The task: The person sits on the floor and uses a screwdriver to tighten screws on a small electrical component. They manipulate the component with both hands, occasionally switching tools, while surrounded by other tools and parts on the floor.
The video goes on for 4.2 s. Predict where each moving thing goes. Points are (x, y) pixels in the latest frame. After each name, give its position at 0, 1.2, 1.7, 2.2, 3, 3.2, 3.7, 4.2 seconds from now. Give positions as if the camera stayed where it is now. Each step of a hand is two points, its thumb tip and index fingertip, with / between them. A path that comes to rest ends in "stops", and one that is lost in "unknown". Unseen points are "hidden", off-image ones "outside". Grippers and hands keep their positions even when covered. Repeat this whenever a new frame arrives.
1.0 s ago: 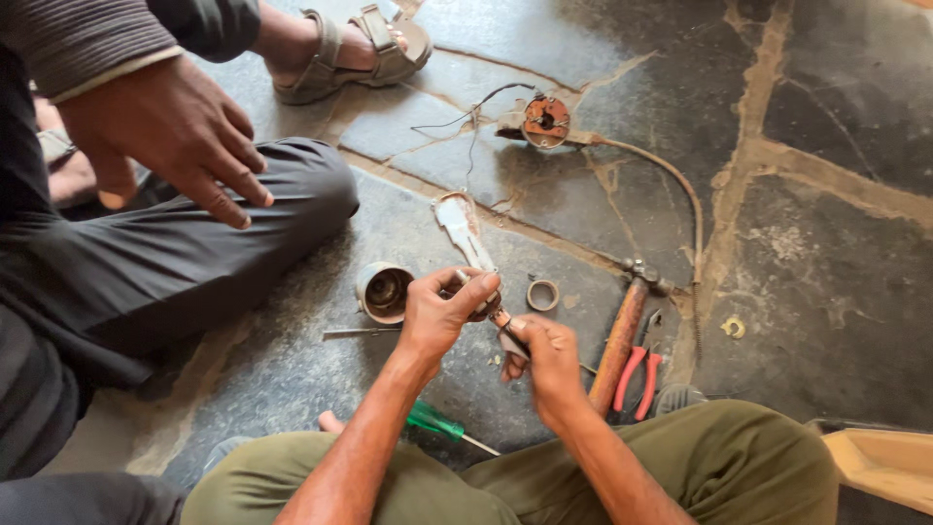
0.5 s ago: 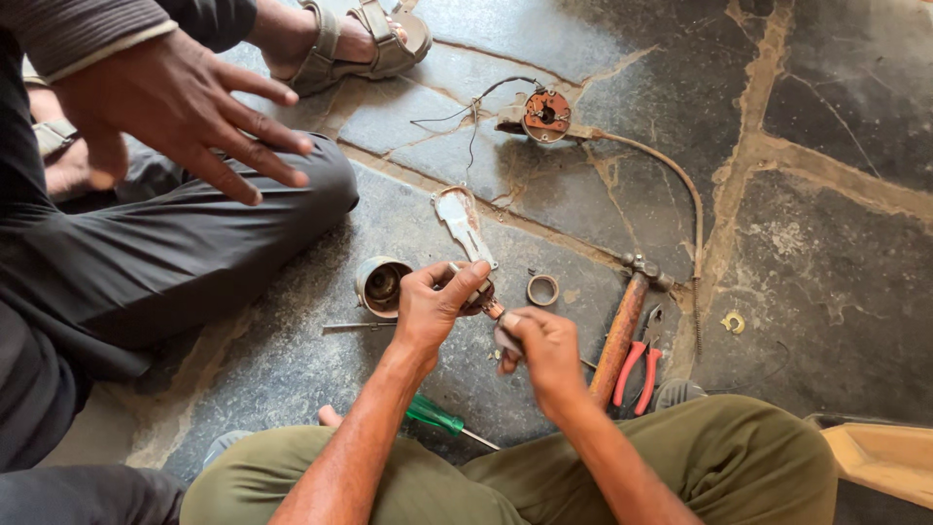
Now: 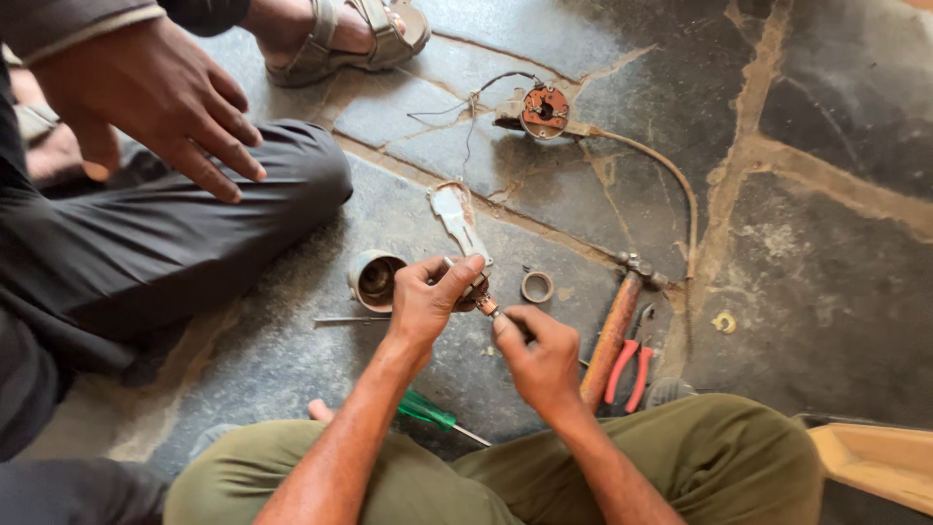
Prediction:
left hand: (475, 262)/(476, 274) (491, 266)/(497, 284) (479, 260)/(488, 280) (485, 264)/(493, 283) (493, 272)/(499, 291) (482, 267)/(492, 287) (471, 261)/(482, 283) (485, 269)/(495, 290)

